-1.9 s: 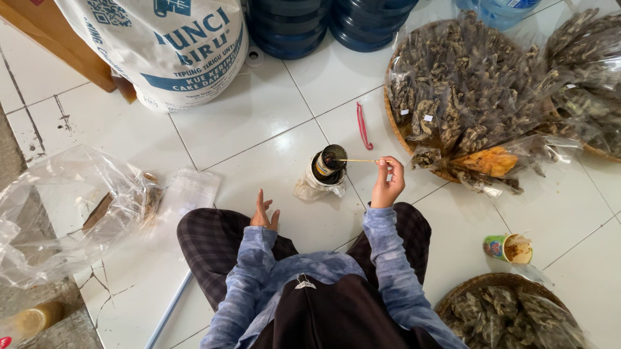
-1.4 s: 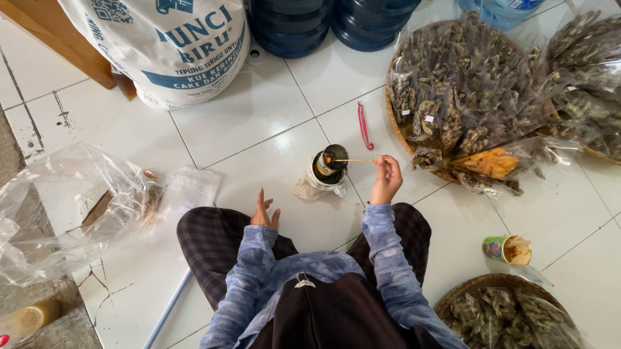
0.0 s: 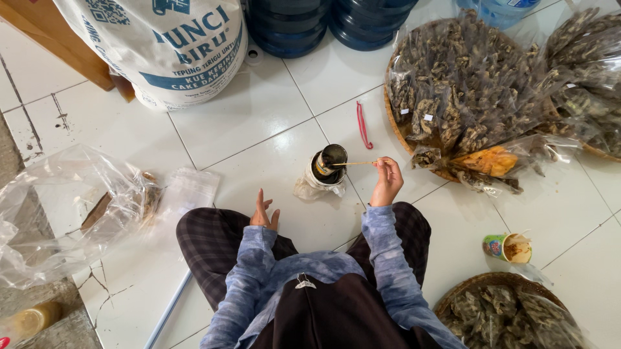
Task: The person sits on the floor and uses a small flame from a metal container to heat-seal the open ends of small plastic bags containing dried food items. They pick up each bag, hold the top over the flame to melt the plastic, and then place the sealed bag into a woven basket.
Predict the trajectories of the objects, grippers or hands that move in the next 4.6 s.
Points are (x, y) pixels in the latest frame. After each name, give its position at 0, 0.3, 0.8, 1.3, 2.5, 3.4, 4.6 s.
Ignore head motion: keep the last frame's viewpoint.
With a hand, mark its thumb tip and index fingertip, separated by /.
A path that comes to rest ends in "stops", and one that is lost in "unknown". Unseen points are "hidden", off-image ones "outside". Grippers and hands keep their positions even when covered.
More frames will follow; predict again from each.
left hand: (277, 211)/(258, 189) (277, 210)/(258, 189) (277, 210)/(258, 188) (278, 210)/(259, 188) (278, 210)/(258, 188) (291, 167)/(290, 154) (316, 170)/(316, 180)
right hand: (380, 161)/(380, 160) (380, 160)/(380, 159) (380, 160)/(379, 160) (381, 161)/(380, 160) (377, 154)/(376, 154) (374, 154)/(374, 155) (372, 149)/(372, 148)

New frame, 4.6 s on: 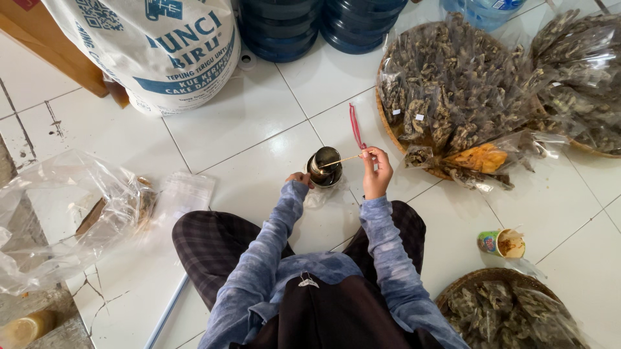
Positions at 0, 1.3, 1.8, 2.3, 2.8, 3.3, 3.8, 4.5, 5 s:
thin wooden stick: (344, 160) (351, 165) (348, 166) (348, 168) (349, 168) (349, 167) (360, 171) (359, 167) (363, 163)
right hand: (365, 151)/(365, 150) (372, 158)/(373, 158) (370, 157)/(370, 157) (371, 159)/(372, 159) (371, 158)/(372, 160) (370, 160)/(371, 159) (377, 165)/(377, 165) (381, 164)/(381, 164) (383, 162)/(383, 162)

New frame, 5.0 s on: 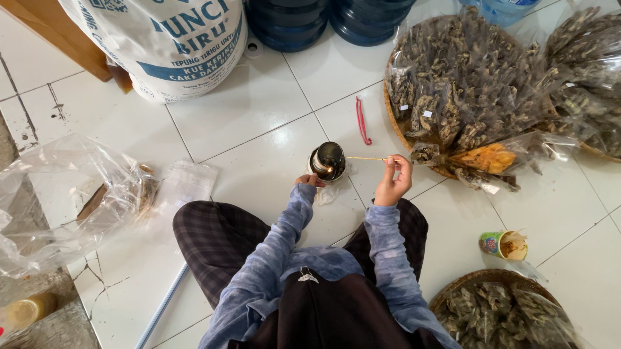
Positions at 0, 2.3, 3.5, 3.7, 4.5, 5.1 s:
small plastic bag of dried food: (426, 153) (426, 153) (438, 153) (429, 180) (362, 240) (342, 243)
left hand: (317, 170)/(322, 179) (364, 187)/(361, 153) (370, 208)/(369, 202) (386, 228)/(381, 199) (367, 265)/(369, 236) (348, 248)/(348, 227)
right hand: (390, 158)/(390, 158) (374, 174)/(374, 133) (449, 162)/(451, 161) (462, 176)/(464, 176) (412, 272)/(406, 247) (365, 246)/(374, 238)

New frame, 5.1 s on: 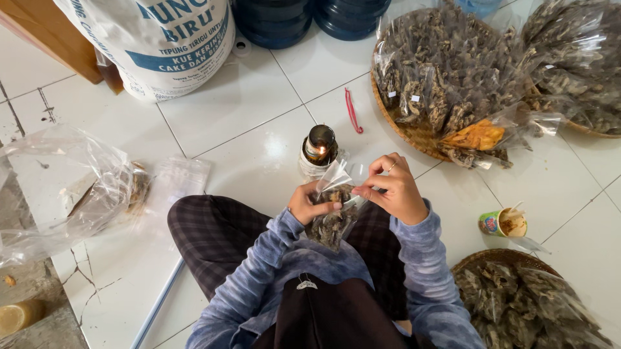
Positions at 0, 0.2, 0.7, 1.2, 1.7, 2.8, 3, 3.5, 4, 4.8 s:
small plastic bag of dried food: (333, 212) (327, 212) (323, 216) (318, 211) (340, 192) (328, 188) (326, 188) (320, 189) (319, 187) (327, 182)
left hand: (337, 207)/(337, 191) (331, 202)/(330, 192) (334, 205)/(329, 193) (321, 200)/(323, 195) (291, 195)/(284, 165) (308, 176)/(307, 175) (306, 177)/(308, 173) (299, 180)/(303, 177) (317, 174)/(316, 168) (324, 166)/(322, 163)
right hand: (353, 198)/(361, 189) (348, 200)/(355, 195) (334, 189)/(345, 185) (338, 192)/(333, 191) (358, 176)/(351, 178) (342, 171)/(337, 169) (341, 173)/(337, 169) (343, 176)/(337, 175) (342, 176)/(337, 175) (333, 163)/(335, 161)

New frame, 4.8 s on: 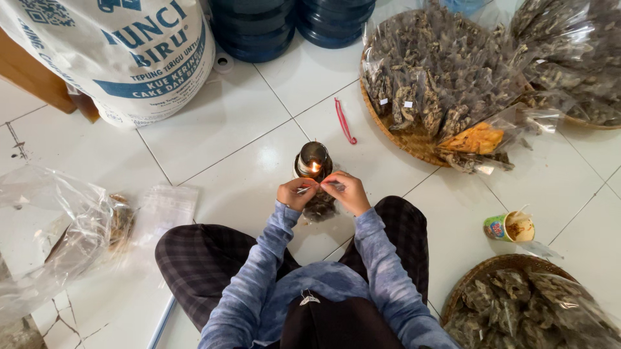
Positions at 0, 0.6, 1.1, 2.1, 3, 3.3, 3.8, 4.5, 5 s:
left hand: (314, 187)/(313, 183) (314, 181)/(313, 178) (312, 177)/(311, 176) (310, 179)/(308, 177) (306, 179)/(304, 178) (304, 179)/(302, 178) (300, 181)/(299, 179) stops

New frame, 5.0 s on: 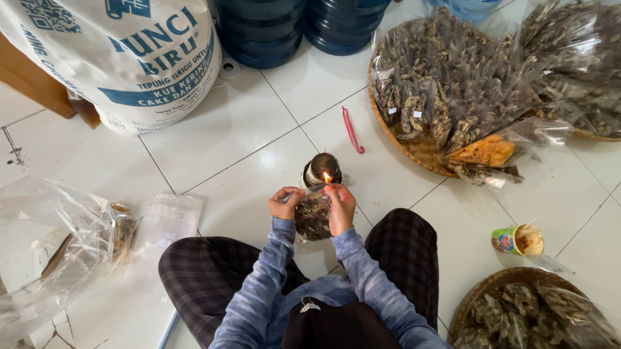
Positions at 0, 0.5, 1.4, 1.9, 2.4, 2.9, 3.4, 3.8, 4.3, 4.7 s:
small plastic bag of dried food: (312, 216) (328, 214) (333, 212) (334, 211) stops
left hand: (301, 191)/(300, 191) (321, 190)/(318, 188) (323, 190)/(318, 187) (324, 189)/(320, 187) (325, 189)/(320, 187) (325, 189)/(320, 187) (325, 189)/(320, 188) (325, 189)/(322, 187) (324, 189)/(323, 188) (325, 193)/(324, 192)
right hand: (329, 187)/(328, 187) (347, 187)/(347, 186) (356, 186)/(356, 185) (361, 187)/(360, 186) (364, 188)/(362, 188) (367, 191)/(365, 190) (370, 195)/(367, 194) (371, 197)/(367, 196) (371, 200)/(368, 198) (355, 193)/(362, 190)

